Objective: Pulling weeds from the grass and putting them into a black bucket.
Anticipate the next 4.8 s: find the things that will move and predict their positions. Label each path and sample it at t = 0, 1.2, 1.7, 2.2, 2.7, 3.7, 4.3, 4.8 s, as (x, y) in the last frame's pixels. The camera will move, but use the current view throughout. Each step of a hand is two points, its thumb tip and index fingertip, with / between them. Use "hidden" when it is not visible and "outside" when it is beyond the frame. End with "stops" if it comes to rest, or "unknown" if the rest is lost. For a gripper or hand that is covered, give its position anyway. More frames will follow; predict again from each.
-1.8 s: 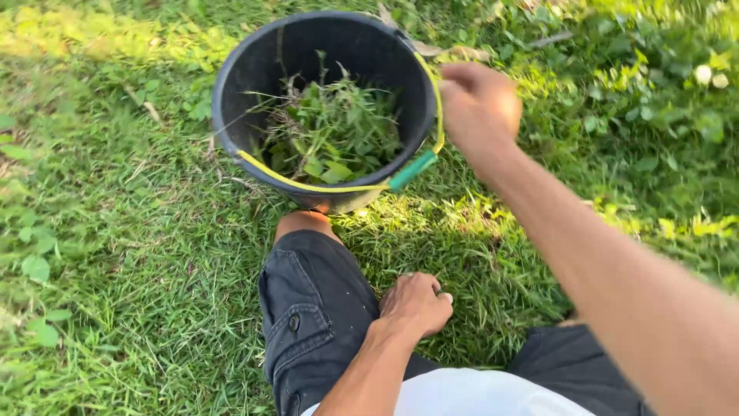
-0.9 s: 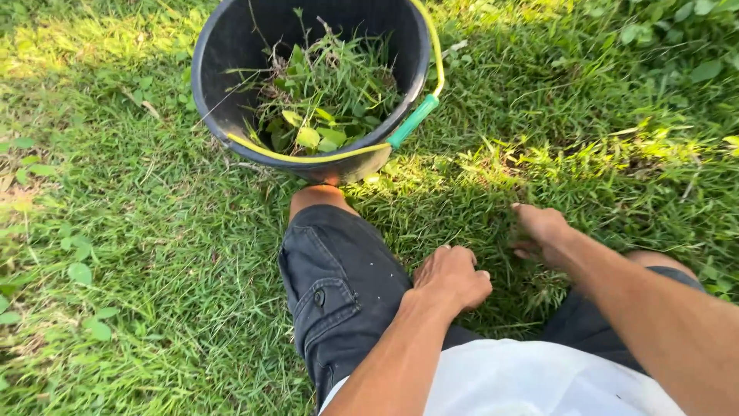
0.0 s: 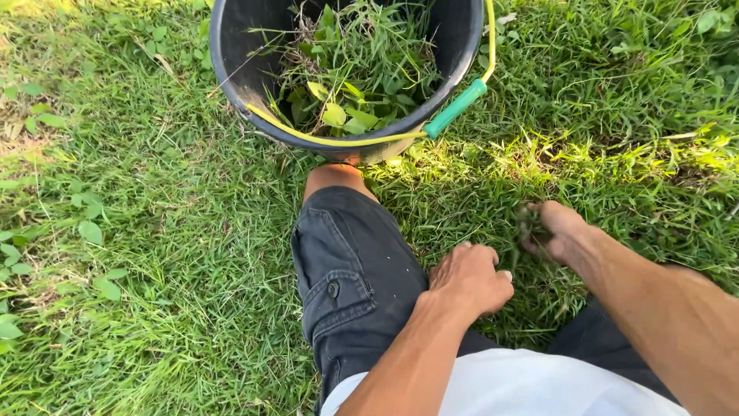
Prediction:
black bucket with yellow handle: (346, 49) (346, 49) (343, 24) (323, 52) (318, 44) (405, 89) (413, 84) (413, 74)
grass weed with long trailing stems: (529, 226) (556, 214) (601, 241) (664, 113) outside (441, 107) (454, 92) (454, 92)
left hand: (506, 278)/(493, 261) (481, 102)/(494, 94) (439, 127)/(394, 137) outside (225, 48)/(192, 46) (298, 89)/(286, 89) (306, 62)/(290, 86) (266, 57)/(281, 93)
right hand: (536, 207)/(528, 208) (583, 215)/(583, 221) (619, 229)/(613, 243) (680, 96)/(696, 126) outside/(441, 5) (470, 111)/(461, 87) (565, 182)/(580, 160) (559, 166)/(556, 156)

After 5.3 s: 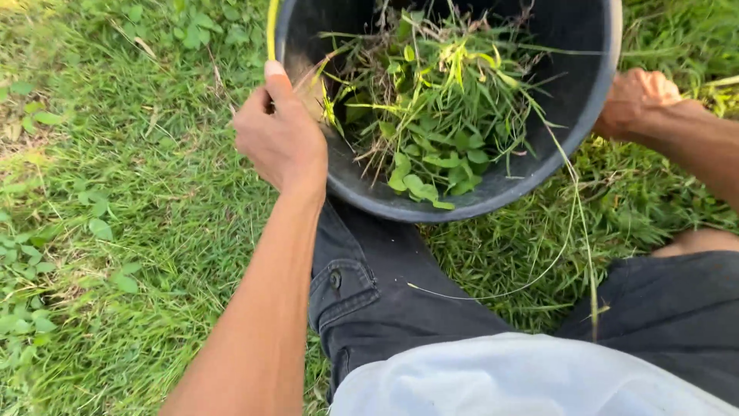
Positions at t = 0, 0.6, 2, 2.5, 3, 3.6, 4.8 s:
black bucket with yellow handle: (446, 69) (465, 82) (436, 54) (447, 53) (433, 64) (434, 71) (434, 71)
left hand: (270, 63)/(289, 104) (277, 73)/(287, 87) (261, 61)/(262, 84) (274, 66)/(264, 74) (686, 135)/(690, 80) (714, 228)/(697, 218) (611, 18)/outside
right hand: (571, 115)/(590, 101) (609, 118)/(609, 110) (549, 139)/(549, 114) (520, 168)/(505, 157) (608, 188)/(631, 192) (584, 173)/(599, 184) (624, 39)/(592, 84)

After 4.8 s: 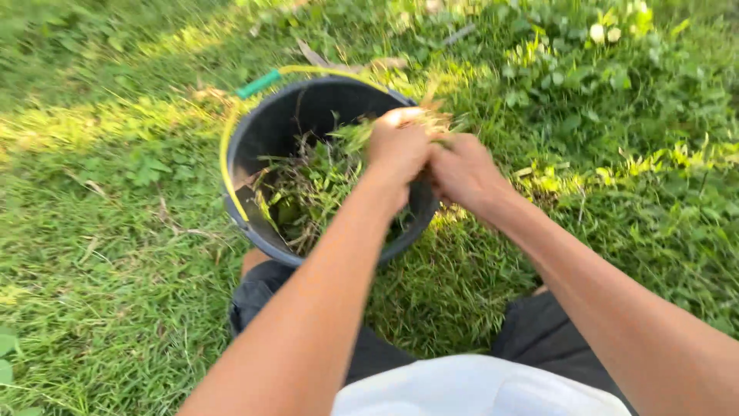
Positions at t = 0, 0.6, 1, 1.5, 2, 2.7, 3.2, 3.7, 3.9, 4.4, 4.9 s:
black bucket with yellow handle: (329, 171) (329, 171) (329, 171) (336, 170) (348, 170) (349, 170) (360, 169) (360, 170) (367, 168) (353, 172) (365, 173)
leafy weed clump with brown roots: (423, 129) (333, 177) (358, 177) (380, 177) stops
grass tuft with pale roots: hidden hidden hidden hidden hidden hidden hidden (466, 223) (477, 236) (498, 191) (375, 149)
left hand: (423, 130)/(428, 116) (322, 162)/(326, 164) (330, 162)/(311, 146) (378, 267)/(376, 257) (381, 262)/(381, 243) (380, 260)/(382, 245) (382, 261)/(384, 248) (387, 261)/(388, 249) (390, 262)/(391, 247) (428, 243)/(407, 221) (363, 137)/(373, 141)
right hand: (428, 140)/(422, 166) (360, 185)/(355, 169) (432, 151)/(424, 143) (464, 265)/(467, 251) (453, 235)/(451, 218) (436, 225)/(435, 235) (436, 231)/(462, 225) (451, 219)/(450, 217) (465, 216)/(471, 238) (494, 172)/(492, 192) (374, 146)/(373, 164)

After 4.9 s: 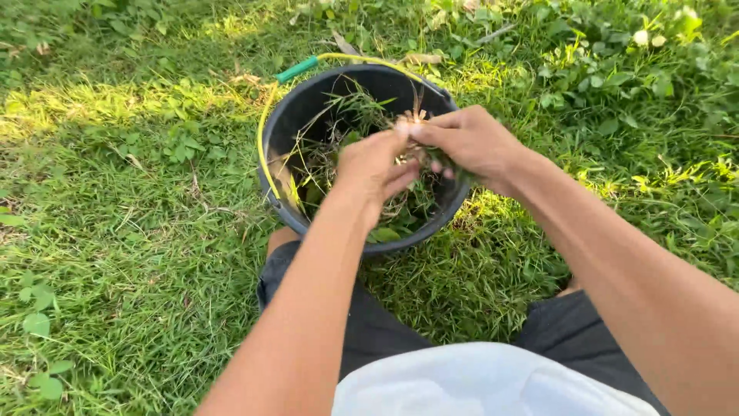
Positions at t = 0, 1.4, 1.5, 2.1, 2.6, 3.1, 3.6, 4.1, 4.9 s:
grass tuft with pale roots: (413, 136) (399, 175) (399, 175) (399, 175) (399, 175) (399, 175) (399, 175) (399, 175) hidden
small thin grass tuft: hidden hidden hidden hidden hidden (497, 217) (522, 233) (472, 116) (379, 181)
left hand: (403, 123)/(411, 128) (438, 202)/(447, 202) (483, 264)/(484, 259) (503, 314)/(493, 306) (500, 312)/(490, 306) (502, 313)/(491, 304) (514, 307)/(505, 299) (486, 301)/(479, 293) (472, 321)/(462, 311)
right hand: (414, 132)/(410, 151) (522, 169)/(515, 168) (511, 190)/(505, 189) (472, 217)/(483, 226) (472, 221)/(478, 226) (502, 217)/(498, 227) (540, 249)/(538, 257) (469, 114)/(449, 126) (489, 238)/(476, 227)

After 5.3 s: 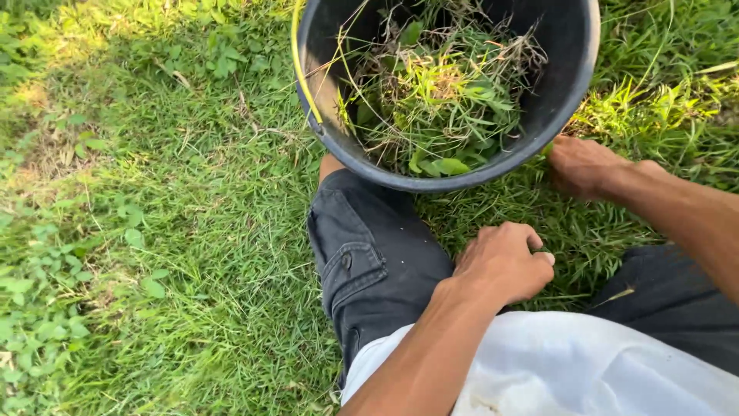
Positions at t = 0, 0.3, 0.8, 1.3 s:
right hand: (560, 174)/(556, 162) (572, 165)/(553, 157) (543, 161)/(576, 169) (541, 153)/(549, 171)

